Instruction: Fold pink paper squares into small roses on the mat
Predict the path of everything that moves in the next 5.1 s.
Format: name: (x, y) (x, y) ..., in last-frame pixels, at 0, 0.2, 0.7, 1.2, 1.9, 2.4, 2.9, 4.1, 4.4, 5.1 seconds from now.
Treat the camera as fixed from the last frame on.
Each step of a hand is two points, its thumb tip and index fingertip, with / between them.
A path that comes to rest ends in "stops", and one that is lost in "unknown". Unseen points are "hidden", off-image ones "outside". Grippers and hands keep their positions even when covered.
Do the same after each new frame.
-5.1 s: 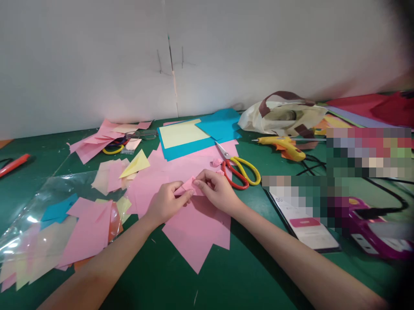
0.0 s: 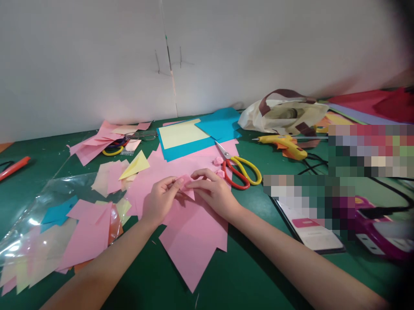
left hand: (185, 179)/(188, 184) (183, 178)/(186, 189) (189, 182)/(190, 185) (192, 188)/(190, 184) (192, 187)/(190, 188) (194, 191)/(190, 190) (191, 186)/(192, 189) stops
right hand: (196, 186)/(185, 189) (195, 186)/(185, 190) (193, 183)/(190, 185) (193, 183)/(192, 175) (199, 184)/(195, 190) (194, 184)/(190, 186) (195, 183)/(190, 187) (195, 182)/(193, 184) (192, 184)/(191, 184) (189, 187)/(188, 186)

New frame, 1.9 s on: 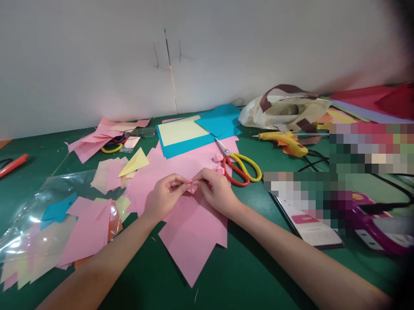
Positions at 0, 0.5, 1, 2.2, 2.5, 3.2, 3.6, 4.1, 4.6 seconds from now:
left hand: (192, 184)/(190, 185) (194, 188)/(190, 187) (190, 183)/(192, 186) (189, 184)/(190, 184) (192, 185)/(191, 184) (191, 183)/(193, 185) (192, 187)/(192, 181) (192, 186)/(190, 173) (193, 188)/(192, 176)
right hand: (199, 181)/(194, 187) (193, 181)/(190, 183) (195, 180)/(190, 184) (195, 179)/(192, 181) (192, 181)/(191, 181) (188, 184)/(187, 183) (191, 179)/(192, 181) stops

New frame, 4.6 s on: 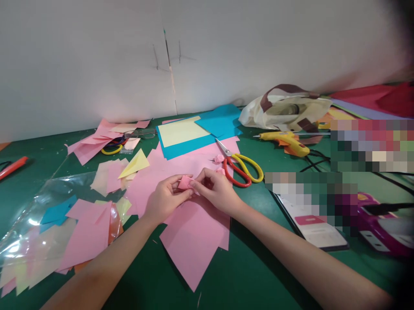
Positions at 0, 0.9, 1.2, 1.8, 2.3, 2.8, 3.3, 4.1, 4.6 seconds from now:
left hand: (194, 189)/(193, 177) (193, 185)/(194, 180) (192, 186)/(189, 188) (185, 178)/(186, 178) (186, 180)/(181, 171) (186, 186)/(184, 174) (185, 182)/(185, 180) (192, 188)/(188, 171) (195, 190)/(187, 175)
right hand: (191, 182)/(196, 187) (193, 183)/(197, 191) (193, 184)/(193, 191) (200, 179)/(191, 179) (198, 181)/(187, 180) (199, 186)/(184, 185) (191, 190)/(185, 183) (194, 183)/(194, 174) (189, 187)/(190, 185)

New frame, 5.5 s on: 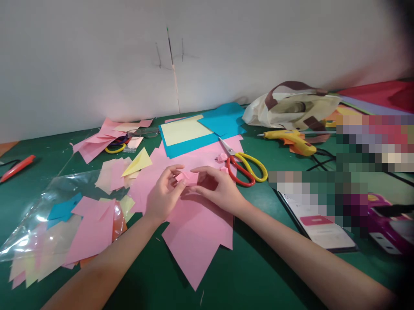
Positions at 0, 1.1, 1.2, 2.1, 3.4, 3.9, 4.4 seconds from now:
left hand: (187, 179)/(185, 169) (193, 183)/(191, 180) (194, 183)/(192, 181) (190, 179)/(186, 175) (194, 186)/(185, 185) (192, 183)/(184, 177) (195, 185)/(188, 170)
right hand: (192, 187)/(192, 173) (203, 178)/(195, 175) (204, 177)/(195, 176) (201, 179)/(195, 173) (197, 178)/(193, 174) (193, 182)/(193, 183) (194, 179)/(198, 186)

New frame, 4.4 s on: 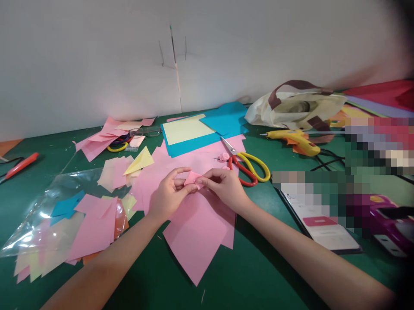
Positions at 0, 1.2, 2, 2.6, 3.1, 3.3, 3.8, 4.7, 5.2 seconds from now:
left hand: (197, 184)/(190, 169) (188, 176)/(184, 163) (193, 181)/(187, 163) (193, 182)/(188, 163) (194, 183)/(188, 163) (194, 182)/(188, 163) (193, 182)/(188, 163) (193, 182)/(194, 180) (194, 184)/(192, 175)
right hand: (196, 178)/(200, 185) (202, 180)/(196, 184) (199, 177)/(195, 174) (199, 180)/(195, 175) (199, 181)/(196, 175) (199, 180)/(196, 175) (199, 180)/(195, 175) (194, 193)/(193, 172) (196, 191)/(194, 175)

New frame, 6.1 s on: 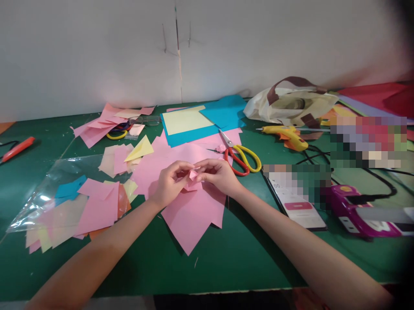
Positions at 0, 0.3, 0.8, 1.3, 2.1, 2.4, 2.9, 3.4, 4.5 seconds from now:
small folded pink paper: (193, 175) (193, 175) (191, 174) (192, 173) (193, 171) (191, 171) (188, 168) stops
left hand: (194, 175)/(195, 169) (195, 177)/(196, 176) (192, 169)/(189, 155) (192, 170)/(189, 154) (196, 173)/(191, 161) (195, 174)/(191, 159) (191, 170)/(189, 159) (193, 170)/(191, 158) (192, 169)/(188, 153)
right hand: (194, 178)/(192, 169) (192, 178)/(189, 167) (193, 178)/(189, 162) (193, 172)/(194, 173) (194, 169)/(194, 173) (195, 169)/(193, 169) (196, 170)/(193, 165) (198, 169)/(196, 169) (197, 172)/(196, 171)

